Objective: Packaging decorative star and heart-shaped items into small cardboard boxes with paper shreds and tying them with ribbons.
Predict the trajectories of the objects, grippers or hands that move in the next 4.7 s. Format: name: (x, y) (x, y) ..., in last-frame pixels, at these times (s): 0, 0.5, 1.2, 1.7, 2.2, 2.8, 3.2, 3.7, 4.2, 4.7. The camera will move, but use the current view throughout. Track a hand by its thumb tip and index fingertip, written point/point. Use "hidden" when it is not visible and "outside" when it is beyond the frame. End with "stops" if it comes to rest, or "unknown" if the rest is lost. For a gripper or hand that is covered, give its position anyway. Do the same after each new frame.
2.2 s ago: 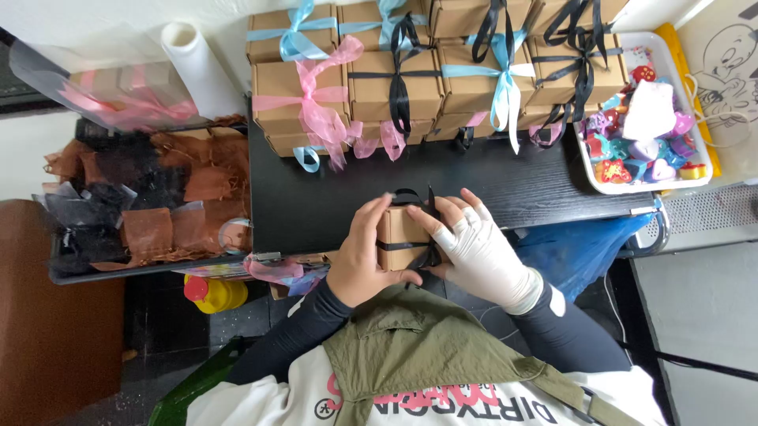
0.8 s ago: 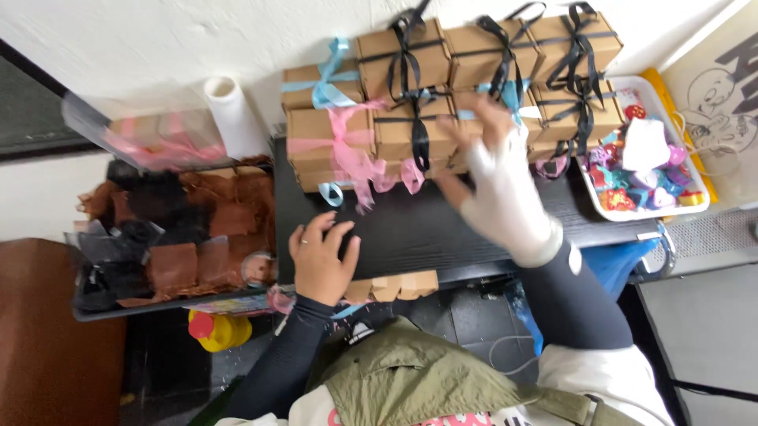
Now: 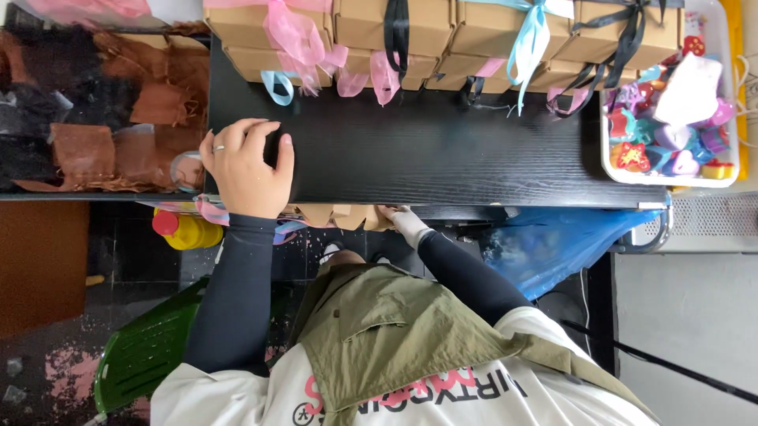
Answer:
open cardboard box: (370, 217) (377, 218) (439, 227) (455, 240) (400, 122) (441, 110) stops
blue plastic bag: (557, 246) (557, 246) (557, 246) (557, 246) (557, 246) (557, 246) (558, 220) (553, 215) (567, 215) (573, 209)
clump of blue, black and white paper shreds: hidden hidden hidden hidden hidden hidden hidden hidden (487, 237) (514, 230)
left hand: (287, 138)/(276, 128) (291, 129)/(282, 120) (304, 139)/(303, 139) (411, 259)/(416, 240) (364, 153)/(365, 122) (480, 257)/(479, 247) (466, 237)/(472, 219) (459, 244)/(471, 227) (472, 253)/(476, 222) (469, 251)/(470, 228)
right hand: (384, 214)/(381, 209) (398, 215)/(394, 209) (458, 236)/(448, 215) (494, 240)/(469, 219) (560, 229)/(593, 234) (502, 225)/(490, 225) (480, 230)/(475, 224) (450, 221)/(451, 211) (483, 244)/(484, 228) (535, 225)/(537, 218)

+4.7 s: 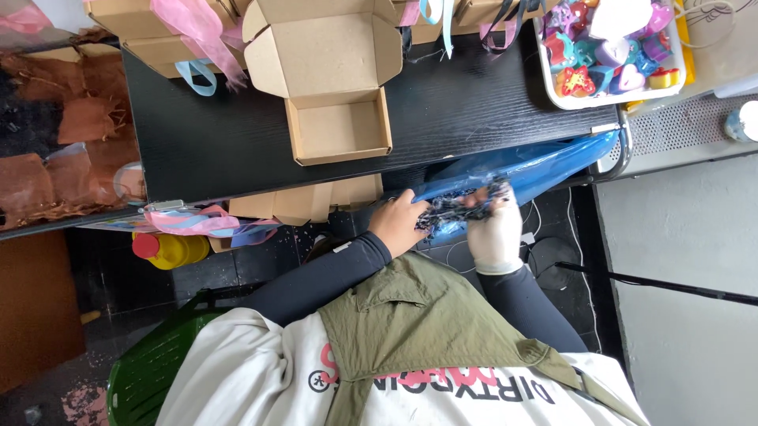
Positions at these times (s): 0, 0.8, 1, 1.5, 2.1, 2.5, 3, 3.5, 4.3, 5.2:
blue plastic bag: (521, 175) (526, 174) (495, 188) (505, 184) (519, 176) (544, 175) (507, 185) stops
clump of blue, black and white paper shreds: (468, 206) (479, 191) (530, 187) (479, 208) (496, 192) (478, 204) (377, 209) (370, 194) (355, 161) (334, 122)
left hand: (429, 233)/(427, 209) (429, 219)/(432, 205) (431, 216)/(431, 207) (431, 217)/(428, 211) (422, 212)/(423, 203) (429, 219)/(437, 205) (374, 173)/(394, 180) (335, 179)/(356, 137) (368, 144)/(385, 123) (338, 175)/(323, 148)
right hand: (488, 197)/(488, 190) (508, 184)/(480, 183) (557, 183)/(534, 169) (477, 226)/(466, 194) (517, 174)/(506, 179) (531, 185)/(483, 201) (392, 212)/(377, 183) (329, 243)/(303, 199) (361, 221)/(371, 127) (355, 184)/(350, 148)

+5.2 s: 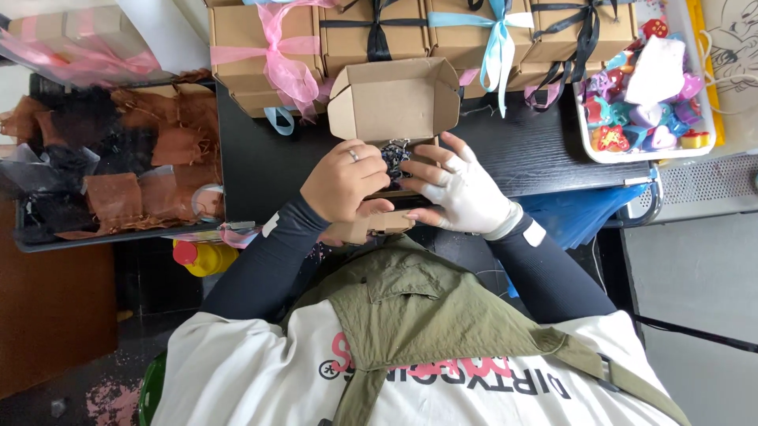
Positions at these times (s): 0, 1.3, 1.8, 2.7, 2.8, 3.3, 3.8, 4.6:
white wiping tissue: (656, 71) (656, 71) (656, 71) (656, 65) (654, 66) (677, 77) (638, 110) (554, 181)
left hand: (397, 208)/(382, 182) (400, 215)/(394, 172) (389, 219)/(381, 176) (384, 209)/(375, 179) (384, 211)/(373, 173) (380, 205)/(367, 167) (379, 203)/(369, 168) (369, 199)/(374, 184)
right hand: (408, 215)/(406, 182) (404, 210)/(411, 173) (402, 216)/(404, 172) (652, 93)/(675, 75) (646, 84)/(677, 54) (693, 68)/(686, 54) (578, 108)/(606, 82) (515, 182)/(537, 141)

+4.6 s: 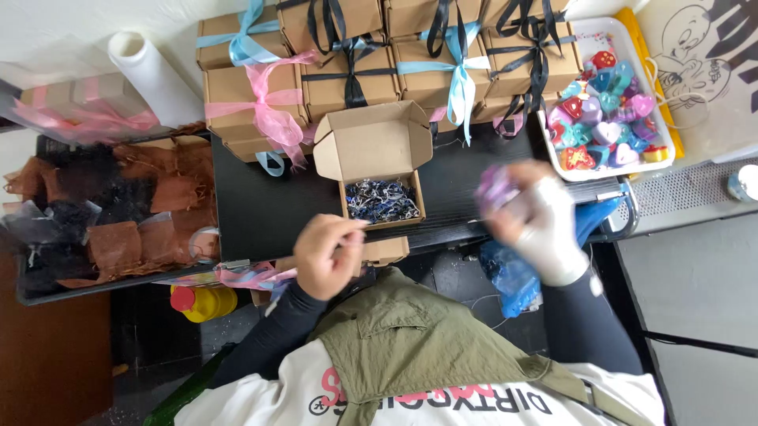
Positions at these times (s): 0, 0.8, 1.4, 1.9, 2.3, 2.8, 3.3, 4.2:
white wiping tissue: (521, 207) (431, 214) (410, 252) (414, 249) (448, 246) (421, 257) (435, 259) (411, 248)
purple star ornament: (494, 188) (398, 255) (404, 277) (394, 253) (403, 241) (376, 233) (409, 254) (390, 238)
left hand: (356, 233)/(360, 219) (393, 265)/(409, 234) (405, 298)/(397, 226) (405, 275)/(379, 213) (414, 264)/(400, 224) (391, 253)/(365, 215) (417, 281)/(397, 234) (402, 253)/(373, 231)
right hand: (490, 209)/(506, 171) (438, 217)/(435, 203) (421, 249)/(411, 244) (413, 260)/(416, 238) (441, 253)/(457, 232) (429, 255)/(430, 237) (415, 263)/(406, 230) (399, 263)/(415, 210)

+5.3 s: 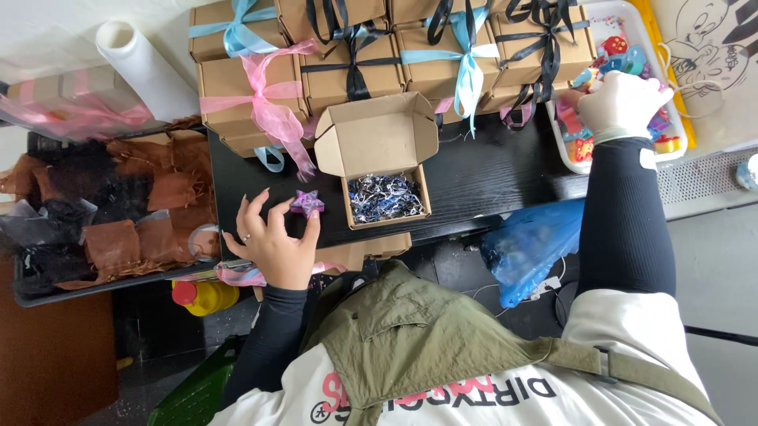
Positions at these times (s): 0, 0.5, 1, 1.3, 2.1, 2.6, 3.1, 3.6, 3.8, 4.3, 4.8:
white wiping tissue: hidden hidden (539, 205) (442, 265) (412, 251) (407, 274) (397, 252) (396, 295) (400, 278) (419, 283) (577, 187)
red and teal heart ornament: hidden hidden (504, 197) (406, 261) (385, 251) (381, 263) (403, 294) (413, 281) (408, 271) (388, 261) (283, 228)
left hand: (315, 214)/(293, 209) (322, 211)/(268, 189) (350, 218)/(317, 181) (409, 277)/(411, 221) (391, 263)/(351, 204) (405, 280)/(391, 234) (421, 321)/(414, 269) (416, 309)/(419, 260) (410, 296)/(411, 248) (405, 281)/(390, 239) (298, 237)/(275, 211)
right hand: (565, 93)/(604, 90) (572, 93)/(603, 98) (500, 222)/(518, 175) (413, 277)/(419, 246) (406, 252)/(398, 235) (407, 285)/(404, 266) (421, 254)/(389, 237) (422, 280)/(396, 252) (419, 263)/(404, 256) (413, 263)/(419, 268) (593, 156)/(605, 150)

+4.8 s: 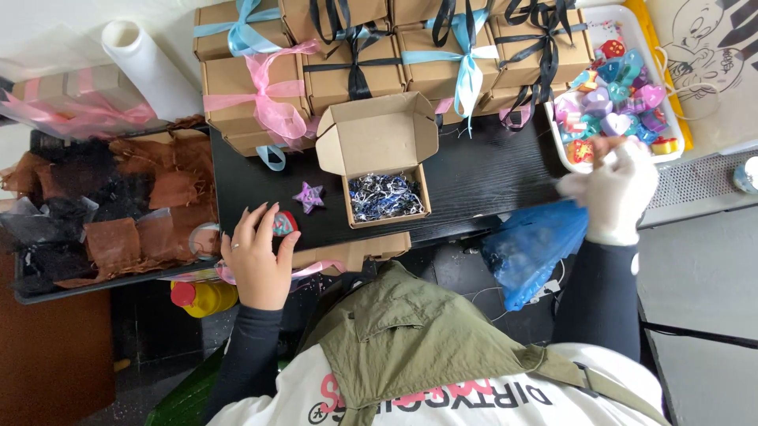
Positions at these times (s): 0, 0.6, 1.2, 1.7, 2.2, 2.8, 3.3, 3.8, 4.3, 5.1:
white wiping tissue: (574, 186) (594, 167) (628, 125) (595, 144) (434, 249) (408, 215) (415, 254) (402, 284) (421, 254) (449, 256)
red and teal heart ornament: (283, 224) (290, 198) (279, 203) stops
pink heart ornament: (650, 96) (650, 96) (633, 99) (620, 102) (411, 232) (399, 268) (391, 265) (365, 229) (407, 267) (389, 272)
left hand: (298, 233)/(275, 207) (310, 209)/(279, 179) (300, 203)/(272, 177) (301, 211)/(281, 191) (416, 251)/(410, 208) (394, 279)/(391, 217) (382, 273)/(374, 205) (366, 244)/(359, 210) (405, 278)/(404, 255) (414, 287)/(398, 249)
right hand: (590, 154)/(602, 149) (600, 129)/(628, 109) (642, 89)/(653, 97) (637, 105)/(645, 72) (402, 241)/(415, 202) (431, 216)/(436, 199) (402, 274)/(429, 243) (397, 268)/(374, 258) (427, 276)/(397, 234) (456, 284)/(429, 236)

